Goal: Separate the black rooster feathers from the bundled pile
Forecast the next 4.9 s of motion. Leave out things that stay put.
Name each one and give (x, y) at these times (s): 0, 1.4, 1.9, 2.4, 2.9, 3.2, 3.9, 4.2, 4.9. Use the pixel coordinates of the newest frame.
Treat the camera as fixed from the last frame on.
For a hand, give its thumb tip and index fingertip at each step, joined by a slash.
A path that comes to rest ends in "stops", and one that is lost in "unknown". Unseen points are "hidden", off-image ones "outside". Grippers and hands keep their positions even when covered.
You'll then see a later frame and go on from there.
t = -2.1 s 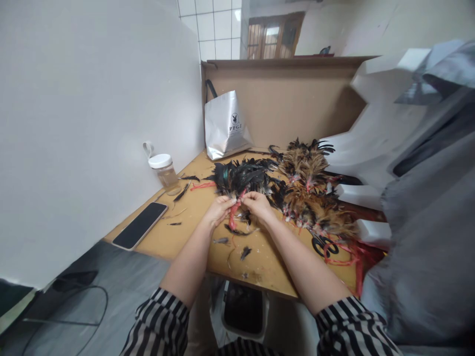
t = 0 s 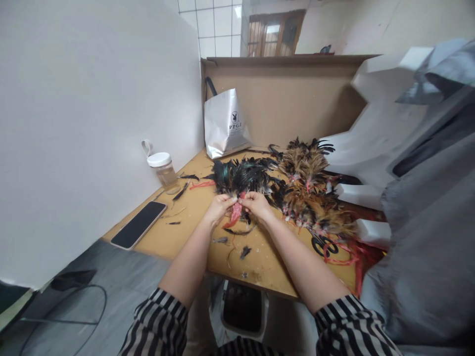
wide red plastic binding strip: (236, 210) (236, 203) (234, 211) (242, 207) (238, 198) (238, 198) (238, 206) (239, 201) (239, 199)

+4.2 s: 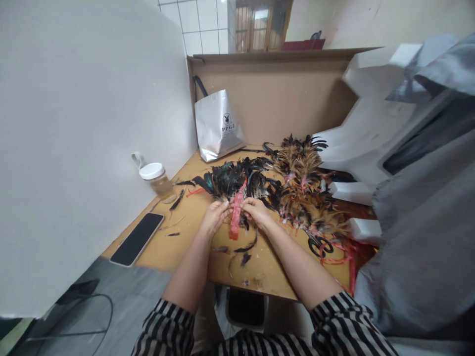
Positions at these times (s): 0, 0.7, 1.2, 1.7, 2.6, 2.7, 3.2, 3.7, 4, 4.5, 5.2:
wide red plastic binding strip: (237, 210) (236, 208) (237, 208) (237, 214) (237, 208) (237, 208) (228, 205) (238, 201) (236, 209) (235, 208) (236, 203)
right hand: (240, 205)/(243, 208) (240, 204)/(240, 206) (239, 205)/(241, 207) (246, 198)/(245, 202) (246, 202)/(245, 200) (246, 201)/(246, 199) (229, 223)/(230, 222) (236, 209)/(238, 213) (239, 208)/(239, 212) (236, 213)/(239, 214) (243, 207)/(245, 210)

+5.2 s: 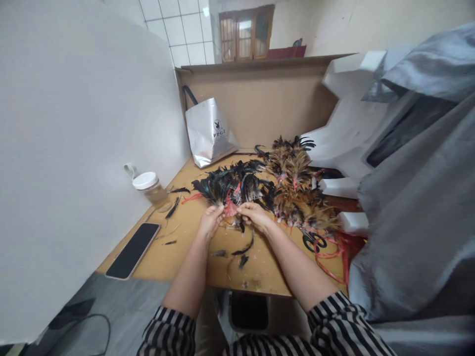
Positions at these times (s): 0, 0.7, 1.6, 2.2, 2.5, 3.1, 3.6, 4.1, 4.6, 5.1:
bunch of black rooster feathers: (217, 187) (187, 183) (170, 192) (169, 196) (171, 199) (149, 191) (197, 191) (159, 178) (207, 199) (225, 188)
wide red plastic binding strip: (231, 207) (222, 195) (239, 197) (224, 201) (189, 207) (190, 211) (225, 208) (233, 214) (237, 208) (240, 201)
left hand: (224, 208)/(223, 210) (198, 205)/(198, 203) (182, 209)/(181, 209) (181, 213)/(180, 214) (183, 215)/(181, 218) (170, 207)/(171, 206) (209, 208)/(208, 209) (182, 193)/(183, 193) (221, 218)/(222, 216) (234, 206)/(233, 207)
right hand: (238, 210)/(240, 212) (253, 197)/(255, 199) (246, 203)/(246, 202) (233, 208)/(234, 207) (195, 211)/(195, 211) (202, 209)/(204, 209) (234, 212)/(234, 212) (244, 210)/(245, 210) (246, 208)/(245, 206) (244, 206)/(241, 204)

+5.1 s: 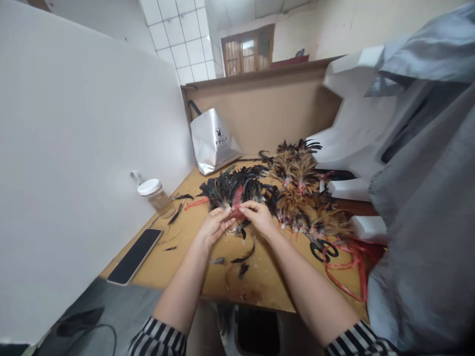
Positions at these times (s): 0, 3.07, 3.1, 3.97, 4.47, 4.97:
bunch of black rooster feathers: (222, 192) (157, 181) (157, 182) (209, 198) (205, 201) (179, 196)
wide red plastic binding strip: (237, 205) (225, 222) (225, 222) (225, 222) (225, 222) (188, 220)
left hand: (231, 210)/(230, 211) (178, 203)/(178, 206) (179, 203)/(180, 205) (209, 218)/(206, 220) (207, 225)/(205, 225) (179, 217)/(177, 221)
right hand: (241, 210)/(238, 208) (259, 201)/(261, 200) (259, 201)/(261, 200) (257, 203)/(257, 203) (255, 204)/(256, 204) (254, 206)/(255, 206)

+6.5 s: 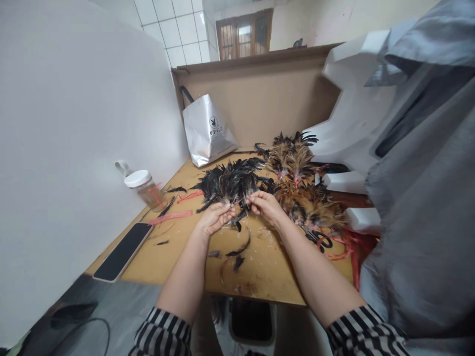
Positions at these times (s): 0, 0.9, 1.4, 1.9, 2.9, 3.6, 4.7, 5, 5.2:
bunch of black rooster feathers: (225, 185) (230, 187) (244, 202) (245, 180) (256, 191) (252, 193) (248, 192) (240, 186) (238, 185)
left hand: (230, 207)/(233, 207) (241, 213)/(239, 218) (247, 220)/(242, 227) (237, 204)/(239, 207) (243, 208)/(247, 212) (244, 210)/(241, 217) (240, 213)/(237, 215) (236, 210)/(235, 209) (234, 209)/(234, 208)
right hand: (250, 198)/(250, 200) (241, 201)/(241, 202) (233, 202)/(233, 203) (244, 196)/(247, 200) (248, 204)/(251, 207) (244, 212)/(245, 212) (241, 213)/(242, 214) (244, 201)/(243, 202) (242, 200)/(244, 201)

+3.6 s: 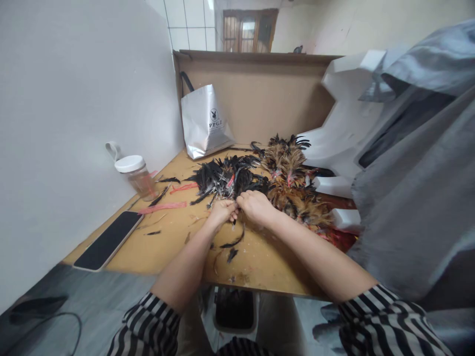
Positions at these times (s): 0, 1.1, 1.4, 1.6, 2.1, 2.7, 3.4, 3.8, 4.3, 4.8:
bunch of black rooster feathers: (250, 188) (248, 186) (240, 181) (238, 179) (242, 182) (240, 185) (241, 195) stops
left hand: (241, 204)/(237, 211) (238, 206)/(235, 208) (234, 203)/(234, 202) (232, 203)/(232, 202) (236, 207)/(235, 207) (239, 205)/(241, 208) (239, 219)/(238, 221) (237, 219)/(231, 223) (238, 209)/(236, 213) (240, 208)/(235, 215)
right hand: (241, 206)/(241, 206) (240, 206)/(240, 208) (243, 195)/(242, 196) (241, 194)/(243, 195) (241, 200)/(245, 204) (244, 200)/(249, 204) (241, 215)/(246, 218) (239, 217)/(242, 220) stops

